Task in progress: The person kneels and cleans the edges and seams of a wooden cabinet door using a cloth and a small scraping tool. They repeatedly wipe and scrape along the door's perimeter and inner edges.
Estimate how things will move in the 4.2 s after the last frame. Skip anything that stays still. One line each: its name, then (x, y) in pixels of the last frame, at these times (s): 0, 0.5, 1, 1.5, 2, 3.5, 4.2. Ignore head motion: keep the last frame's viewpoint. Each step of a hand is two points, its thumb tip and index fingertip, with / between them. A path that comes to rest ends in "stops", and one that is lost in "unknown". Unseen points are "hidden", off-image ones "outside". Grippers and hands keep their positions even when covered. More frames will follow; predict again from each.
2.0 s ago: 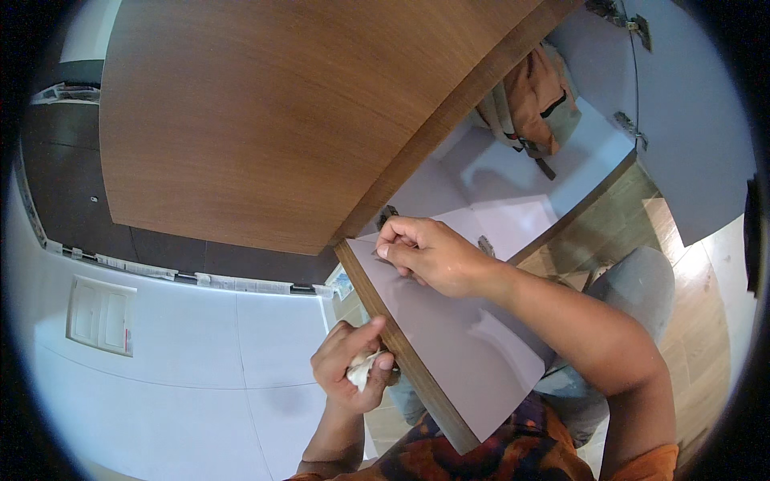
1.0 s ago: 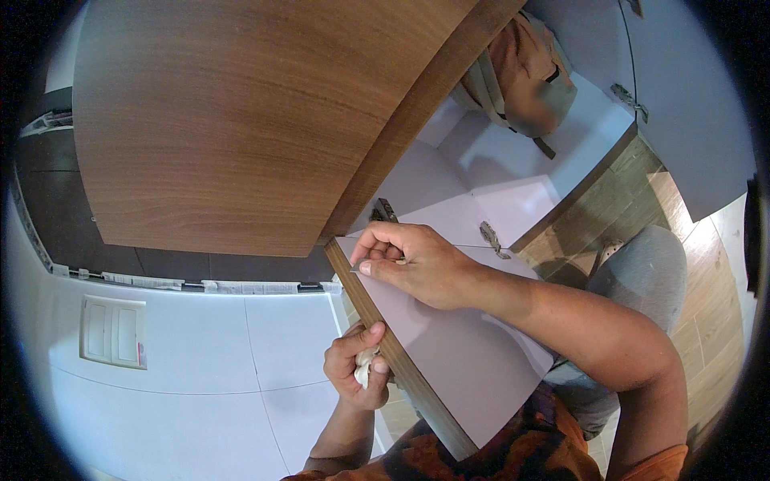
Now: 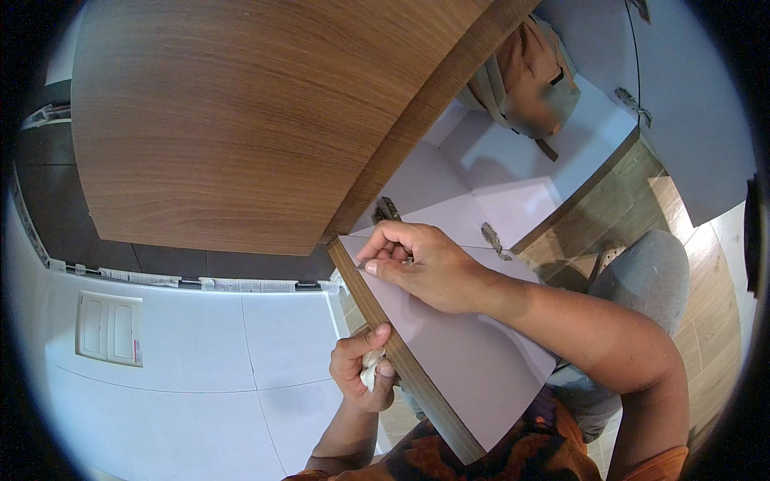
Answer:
crumpled white cloth: (372, 367) (373, 366) (374, 366) (374, 366) (374, 367) (334, 309) (290, 429)
small metal scraper blade: (365, 265) (365, 264) (366, 264) (366, 264) (365, 267) (377, 248) (449, 235)
wood-edged cabinet door with pale inner face: (445, 344) (446, 343) (445, 343) (446, 342) (446, 343) (435, 320) (435, 320)
left hand: (386, 366)/(372, 331) (388, 366)/(374, 330) (389, 364)/(377, 330) (388, 366)/(374, 331) (387, 367)/(374, 332) (352, 306)/(321, 284) (315, 437)/(297, 385)
right hand: (368, 266)/(367, 265) (369, 265)/(369, 264) (370, 266)/(372, 263) (369, 266)/(374, 264) (369, 268)/(370, 267) (377, 253)/(373, 249) (419, 202)/(415, 196)

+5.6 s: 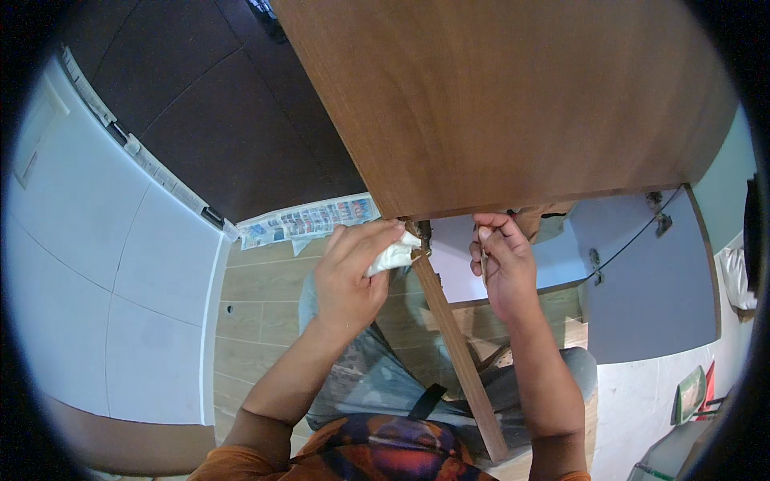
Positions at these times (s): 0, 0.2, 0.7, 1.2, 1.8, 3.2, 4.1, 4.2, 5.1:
crumpled white cloth: (393, 254) (417, 293) (392, 258) (349, 256) (360, 249) (363, 248) (358, 245) stops
small metal scraper blade: (485, 261) (492, 270) (476, 257) (455, 253) (445, 241) (421, 241) (425, 236) stops
left hand: (386, 258)/(403, 228) (398, 295)/(428, 267) (375, 262)/(396, 230) (340, 221)/(341, 209) (350, 218)/(352, 207) (349, 225)/(352, 214) (342, 222)/(347, 212) stops
right hand: (481, 232)/(476, 219) (484, 245)/(480, 220) (474, 253)/(465, 239) (457, 272)/(444, 239) (453, 251)/(446, 237) (436, 251)/(426, 234) (443, 246)/(424, 227) (442, 246)/(423, 227) (441, 240)/(424, 224)

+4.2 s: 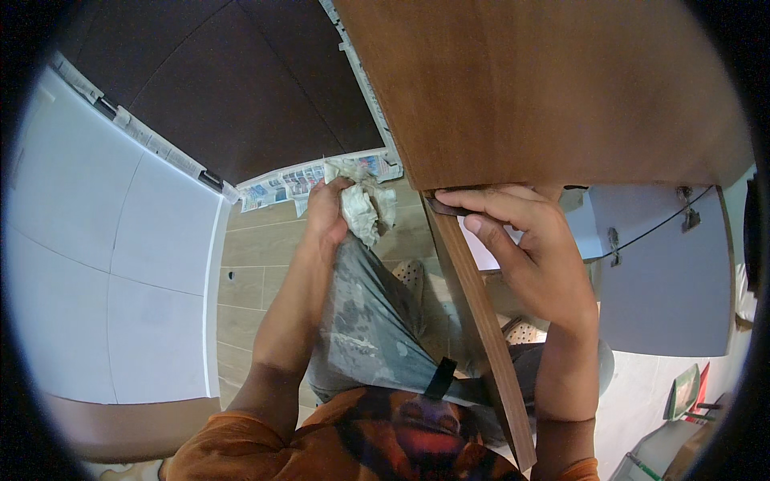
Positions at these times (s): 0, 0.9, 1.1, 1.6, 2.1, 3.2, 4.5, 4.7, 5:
crumpled white cloth: (363, 208) (361, 210) (360, 210) (362, 209) (361, 210) (362, 209) (350, 216) (384, 227) (407, 227)
small metal scraper blade: (451, 208) (447, 203) (449, 205) (447, 207) (447, 207) (449, 208) (475, 198) (487, 200) (490, 197)
left hand: (347, 181)/(351, 170) (343, 183)/(351, 170) (343, 183)/(350, 170) (340, 181)/(349, 172) (342, 183)/(348, 172) (345, 184)/(347, 170) (339, 191)/(335, 178) (382, 213)/(384, 193) (407, 223)/(423, 191)
right hand: (471, 220)/(449, 195) (471, 212)/(450, 191) (475, 214)/(451, 192) (475, 216)/(451, 195) (476, 217)/(448, 192) (476, 218)/(449, 193) (500, 210)/(481, 187) (509, 215)/(498, 194) (513, 213)/(502, 192)

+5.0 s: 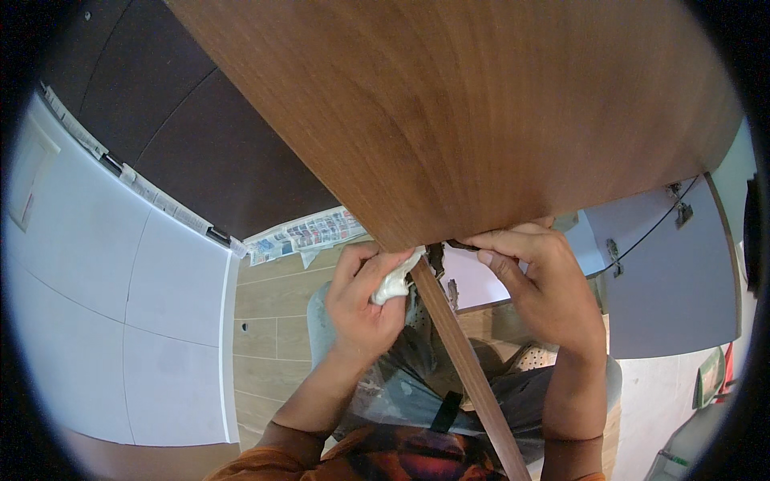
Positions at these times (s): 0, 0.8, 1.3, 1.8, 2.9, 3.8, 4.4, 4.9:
crumpled white cloth: (395, 280) (366, 287) (394, 304) (397, 313) (381, 275) (355, 263) stops
small metal scraper blade: (466, 245) (463, 253) (462, 254) (444, 249) (448, 252) (444, 259) (440, 263) (446, 271)
left hand: (395, 276)/(404, 247) (363, 272)/(367, 252) (388, 295)/(409, 264) (389, 306)/(412, 270) (383, 271)/(396, 240) (337, 235)/(340, 225) stops
right hand: (489, 257)/(476, 239) (487, 261)/(465, 240) (485, 263)/(464, 240) (467, 258)/(453, 242) (473, 261)/(456, 242) (457, 258)/(453, 254) (442, 263)/(445, 254) (458, 281)/(441, 251)

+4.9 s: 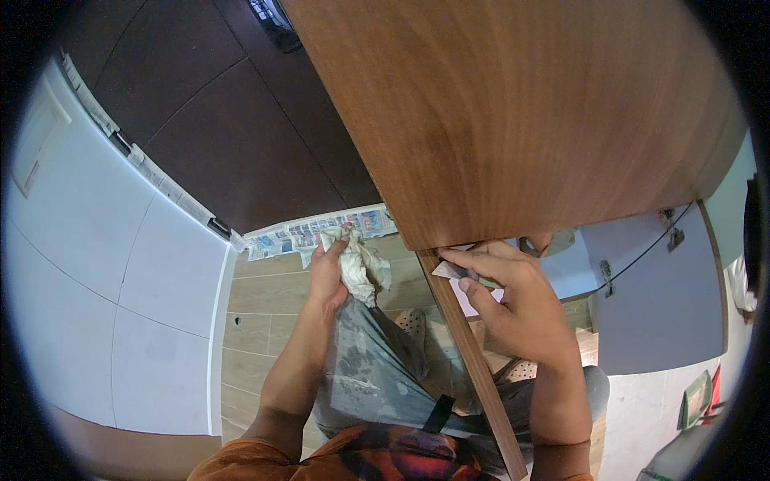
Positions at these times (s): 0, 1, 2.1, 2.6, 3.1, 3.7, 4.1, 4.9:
right hand: (466, 282)/(452, 254) (471, 279)/(437, 259) (470, 291)/(440, 274) (463, 281)/(435, 259) (473, 284)/(436, 267) (472, 289)/(442, 271) (465, 280)/(442, 260) (472, 287)/(438, 270)

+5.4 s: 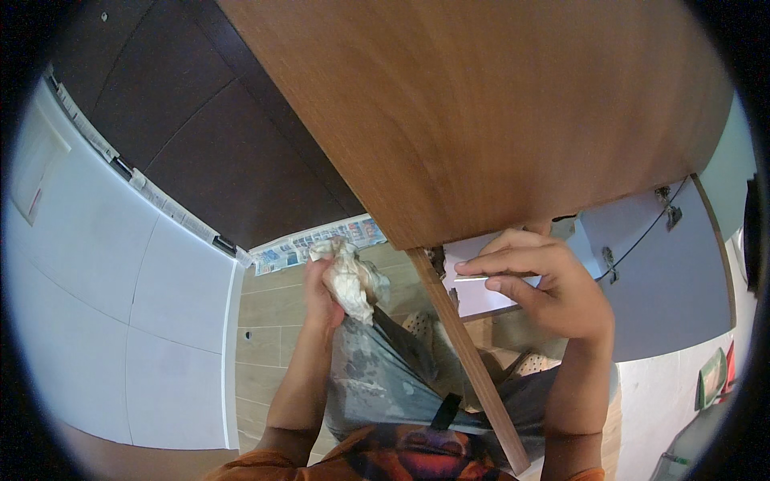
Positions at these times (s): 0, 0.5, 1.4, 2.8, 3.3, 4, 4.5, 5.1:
crumpled white cloth: (353, 283) (397, 285) (455, 406) (471, 461) (462, 462) (448, 463) (452, 427) (389, 299)
small metal scraper blade: (474, 278) (492, 281) (503, 283) (519, 306) (529, 309) (536, 301) (521, 294) (514, 293)
wood-edged cabinet door with pale inner face: (469, 355) (469, 355) (484, 364) (515, 391) (521, 393) (512, 382) (502, 376) (471, 374)
left hand: (327, 255)/(336, 245) (397, 285)/(410, 258) (442, 419)/(479, 403) (493, 456)/(500, 458) (491, 455)/(481, 461) (475, 470)/(479, 461) (480, 451)/(483, 420) (426, 311)/(413, 271)
right hand: (490, 289)/(466, 267) (510, 293)/(487, 270) (514, 292)/(486, 272) (530, 313)/(500, 298) (541, 319)/(512, 302) (553, 306)/(520, 292) (533, 302)/(507, 283) (534, 307)/(510, 281)

